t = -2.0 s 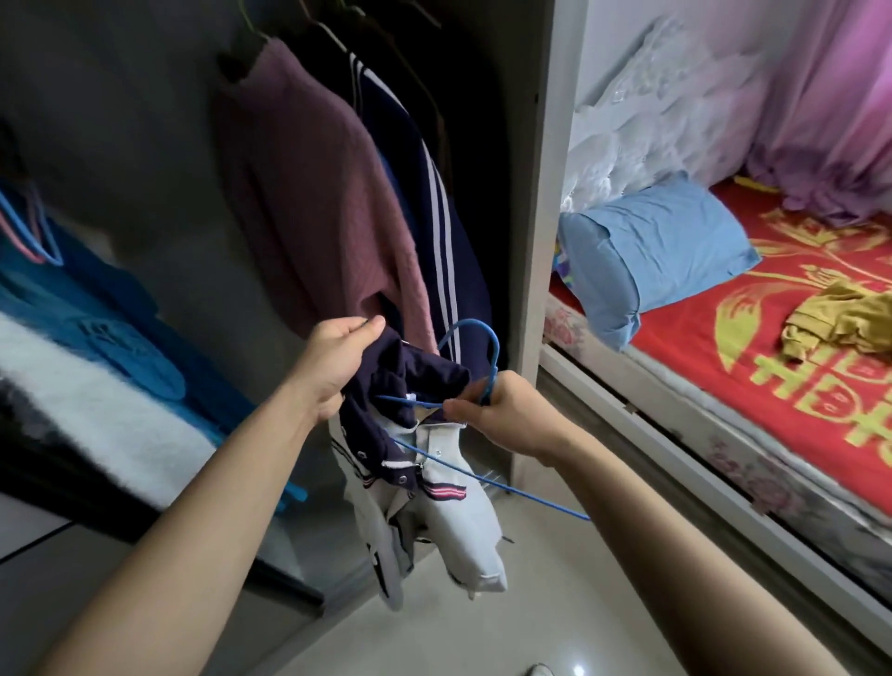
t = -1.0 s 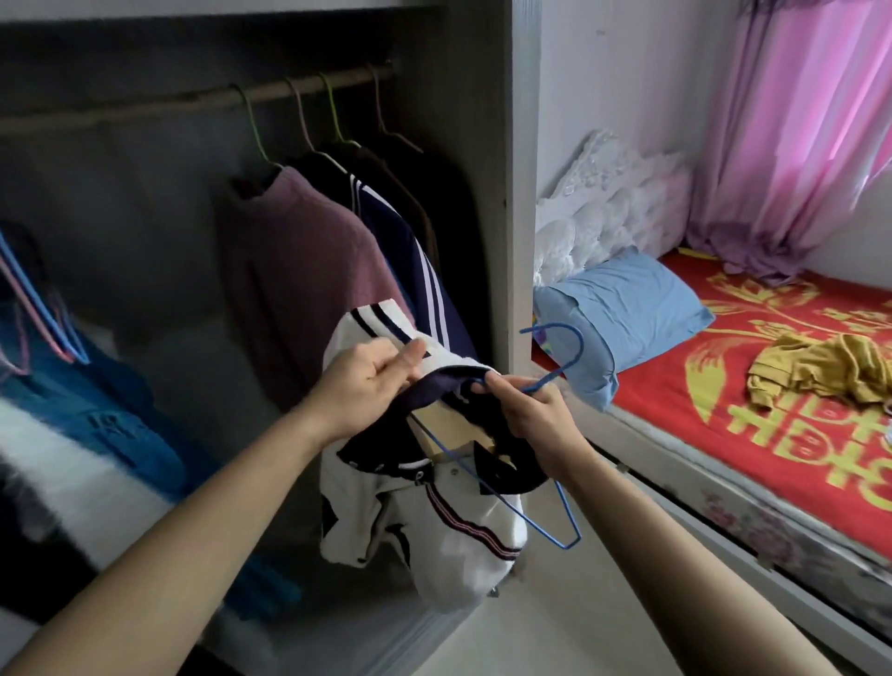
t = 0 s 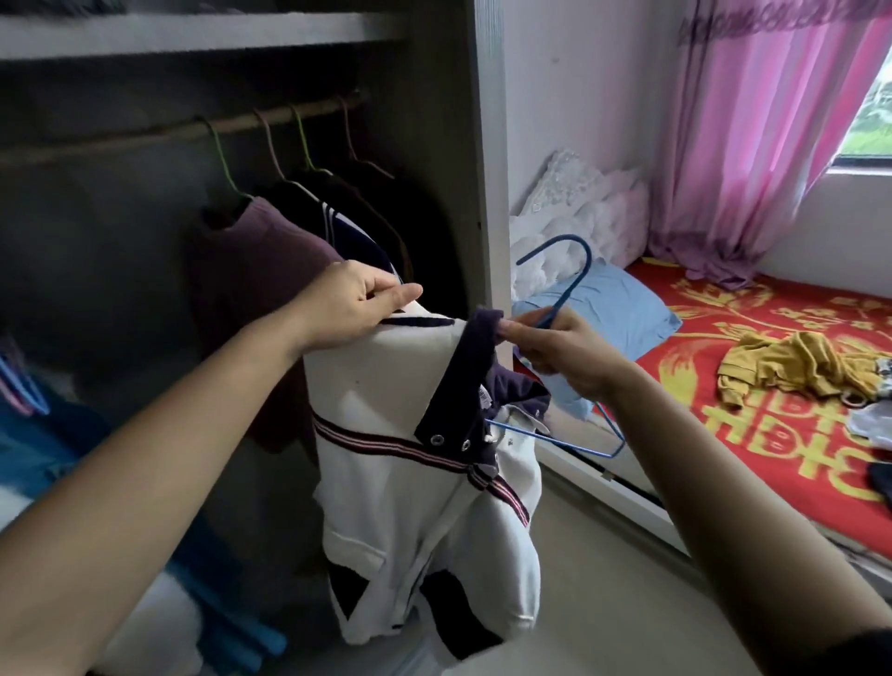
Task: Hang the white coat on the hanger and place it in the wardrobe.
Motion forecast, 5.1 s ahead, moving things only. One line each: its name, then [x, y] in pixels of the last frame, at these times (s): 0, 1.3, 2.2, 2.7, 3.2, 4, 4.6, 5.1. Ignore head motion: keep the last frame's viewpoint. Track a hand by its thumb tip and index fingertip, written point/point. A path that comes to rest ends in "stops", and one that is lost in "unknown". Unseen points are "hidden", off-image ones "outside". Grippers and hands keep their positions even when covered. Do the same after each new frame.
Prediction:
white coat with navy collar: [418, 495] [375, 493] [451, 492] [453, 479] [438, 481] [445, 488] [461, 481] [435, 495]
blue hanger: [541, 328] [381, 300] [459, 338] [520, 340] [433, 359] [439, 360] [441, 322] [440, 335]
left hand: [421, 286]/[395, 324] [281, 252]/[276, 278] [359, 264]/[345, 319] [362, 282]/[344, 330] [314, 331]/[290, 378] [381, 351]/[386, 340] [432, 351]/[408, 379] [439, 354]/[406, 388]
right hand: [492, 323]/[496, 355] [538, 402]/[510, 446] [460, 363]/[497, 373] [502, 355]/[513, 373] [431, 378]/[459, 389] [454, 361]/[470, 375] [483, 344]/[479, 309] [491, 365]/[498, 387]

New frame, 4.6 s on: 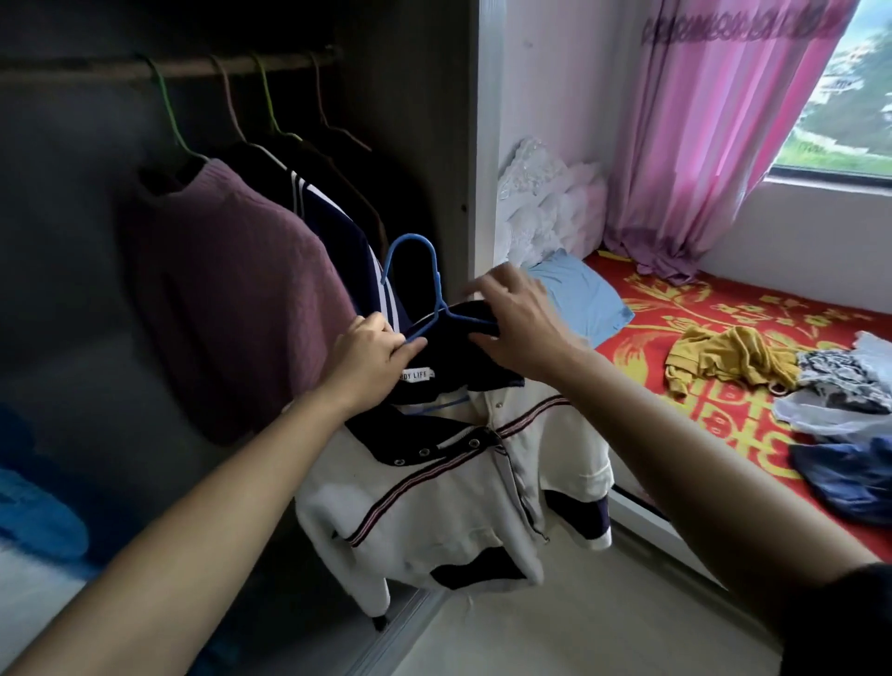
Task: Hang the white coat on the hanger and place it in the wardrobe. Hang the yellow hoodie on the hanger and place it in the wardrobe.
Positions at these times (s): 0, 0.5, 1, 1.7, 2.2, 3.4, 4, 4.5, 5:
white coat with navy collar: [453, 481] [424, 497] [405, 465] [284, 451] [230, 445] [212, 318] [182, 335] [182, 335] hidden
blue hanger: [440, 312] [438, 326] [410, 274] [232, 219] [73, 200] [113, 148] [107, 163] hidden hidden
left hand: [420, 342]/[394, 372] [427, 346]/[389, 382] [393, 292]/[366, 316] [221, 233]/[206, 259] [107, 225]/[91, 219] [130, 246]/[109, 211] [258, 405]/[254, 385] [564, 459]/[535, 421] [859, 507]/[839, 465]
right hand: [475, 336]/[472, 298] [482, 358]/[488, 381] [444, 300]/[450, 300] [354, 293]/[342, 325] [215, 255]/[242, 288] [185, 213]/[211, 233] [343, 383]/[362, 355] [648, 470]/[669, 437] outside

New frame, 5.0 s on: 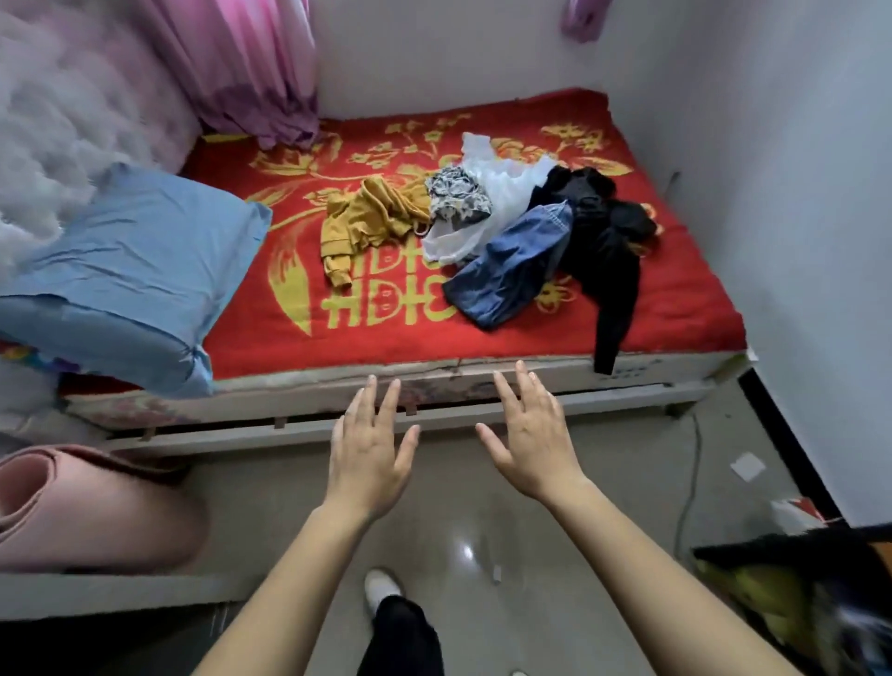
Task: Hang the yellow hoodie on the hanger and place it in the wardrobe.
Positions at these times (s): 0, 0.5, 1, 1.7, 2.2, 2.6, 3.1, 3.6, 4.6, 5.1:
yellow hoodie: [371, 217] [371, 217] [371, 217] [371, 217] [379, 228] [383, 243] [386, 268] [383, 288] [347, 295] [359, 282]
left hand: [414, 426]/[392, 381] [399, 266]/[388, 241] [403, 233]/[387, 218] [351, 281]/[346, 269] [341, 281]/[339, 276] [354, 320]/[351, 319] [319, 303]/[308, 304] [333, 299]/[325, 301] [367, 290]/[369, 287] unknown
right hand: [480, 424]/[501, 372] [477, 284]/[500, 253] [461, 242]/[473, 223] [388, 236]/[398, 213] [401, 298]/[405, 302] [396, 261]/[412, 259] [398, 298]/[403, 307] [406, 270]/[419, 288] [416, 294]/[421, 295] unknown

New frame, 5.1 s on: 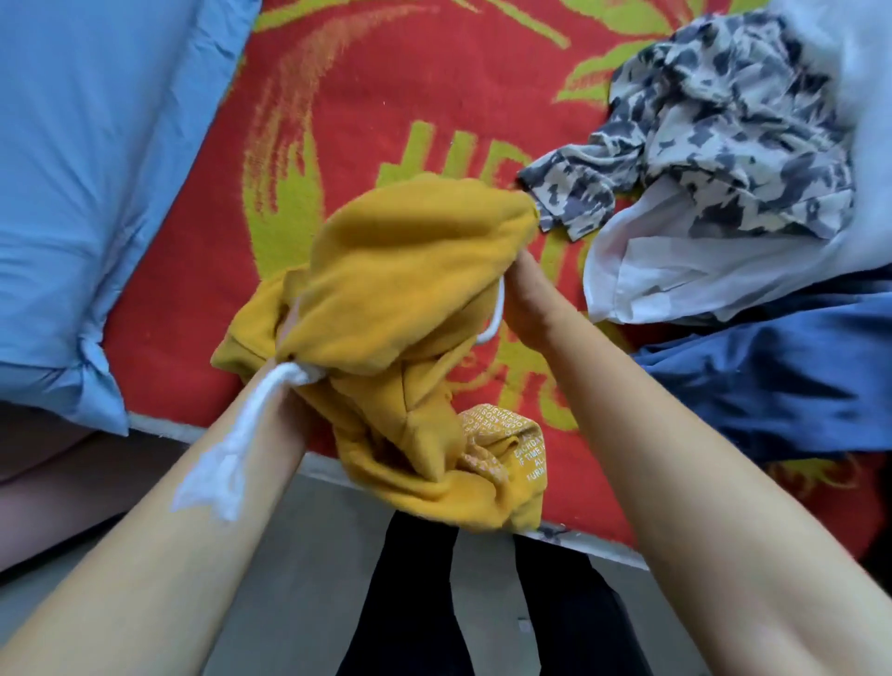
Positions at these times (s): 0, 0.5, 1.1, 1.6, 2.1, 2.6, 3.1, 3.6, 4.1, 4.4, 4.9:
yellow hoodie: [429, 314] [464, 311] [432, 355] [386, 361] hidden hidden hidden hidden hidden hidden hidden

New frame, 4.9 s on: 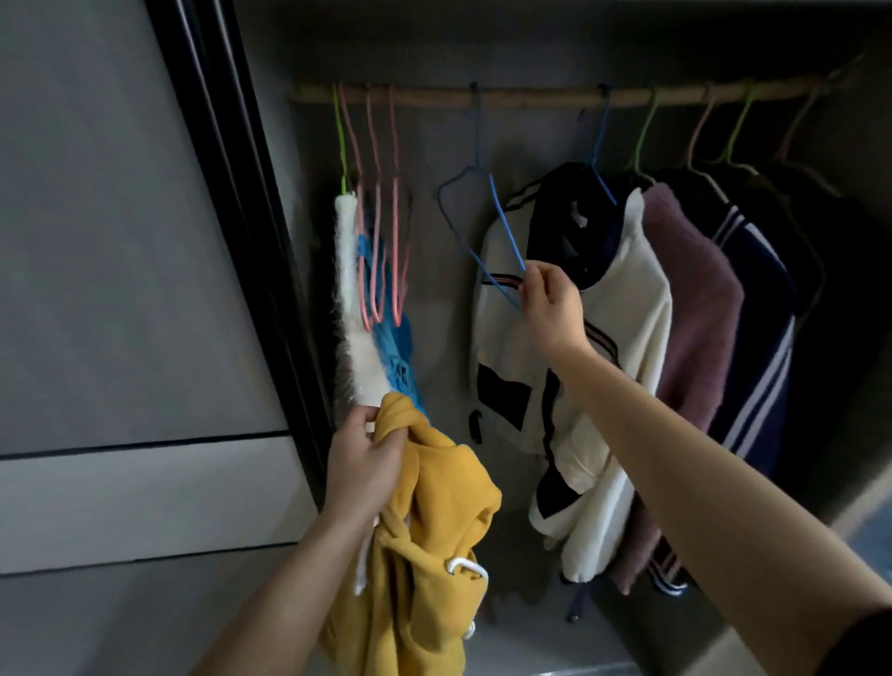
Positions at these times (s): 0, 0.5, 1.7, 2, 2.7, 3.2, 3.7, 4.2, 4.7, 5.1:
yellow hoodie: [418, 537] [450, 551] [566, 597] [573, 611] [640, 653] [725, 602] [705, 567] [734, 651] [720, 627] [635, 549]
blue hanger: [484, 202] [487, 185] [625, 468] [707, 513] [675, 610] [723, 520] [819, 533] [842, 528] [729, 464] [673, 400]
left hand: [401, 413]/[397, 417] [415, 426]/[405, 421] [517, 449]/[505, 450] [517, 447]/[501, 462] [636, 515]/[631, 474] [733, 528]/[724, 490] [617, 425]/[628, 399] [762, 474]/[778, 474] [726, 424]/[689, 466] [623, 386]/[633, 434]
right hand: [530, 268]/[518, 275] [543, 229]/[527, 242] [712, 486]/[696, 501] [798, 547]/[751, 563] [679, 604]/[669, 634] [737, 498]/[726, 517] [831, 546]/[885, 588] [852, 552]/[884, 589] [835, 504]/[822, 484] [697, 672]/[697, 574]

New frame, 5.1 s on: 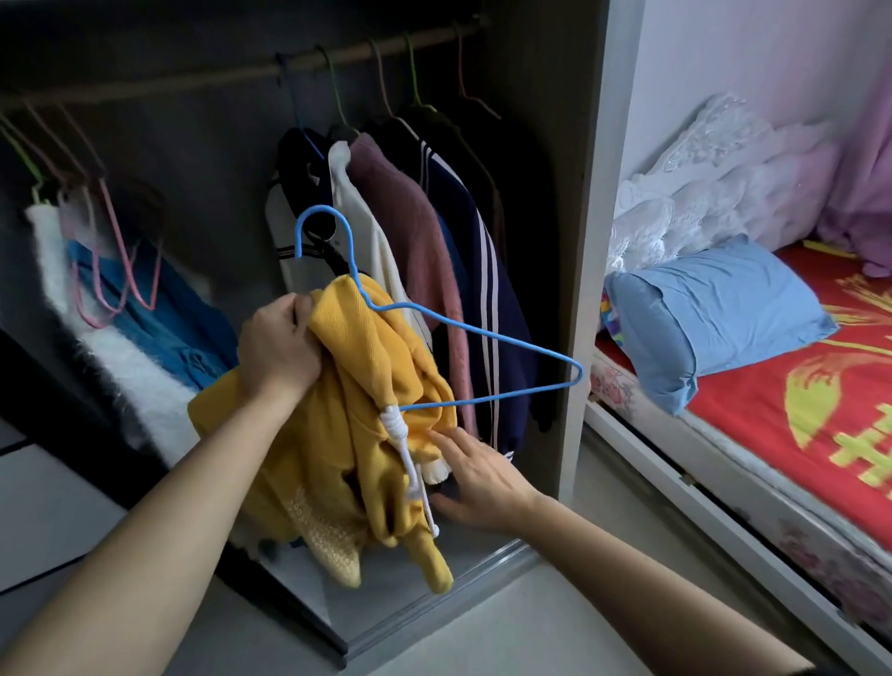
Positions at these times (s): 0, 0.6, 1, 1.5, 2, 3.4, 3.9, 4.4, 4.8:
yellow hoodie: [348, 425] [353, 463] [373, 457] [375, 440] [376, 437] [391, 451] [362, 422] [391, 454] [393, 475]
blue hanger: [397, 309] [369, 318] [368, 335] [335, 303] [324, 295] [310, 314] [289, 304] [332, 321] [359, 331]
left hand: [294, 306]/[305, 340] [267, 325]/[273, 354] [262, 330]/[267, 366] [281, 314]/[284, 351] [281, 311]/[282, 349] [334, 314]/[330, 331] [313, 313]/[305, 339] [361, 338]/[348, 343] [384, 353]/[363, 339]
right hand: [426, 494]/[428, 430] [450, 494]/[443, 476] [495, 431]/[519, 365] [503, 433]/[505, 385] [498, 410]/[493, 384] [489, 377]/[496, 346] [510, 404]/[511, 372] [451, 393]/[460, 375] [433, 389]/[441, 400]

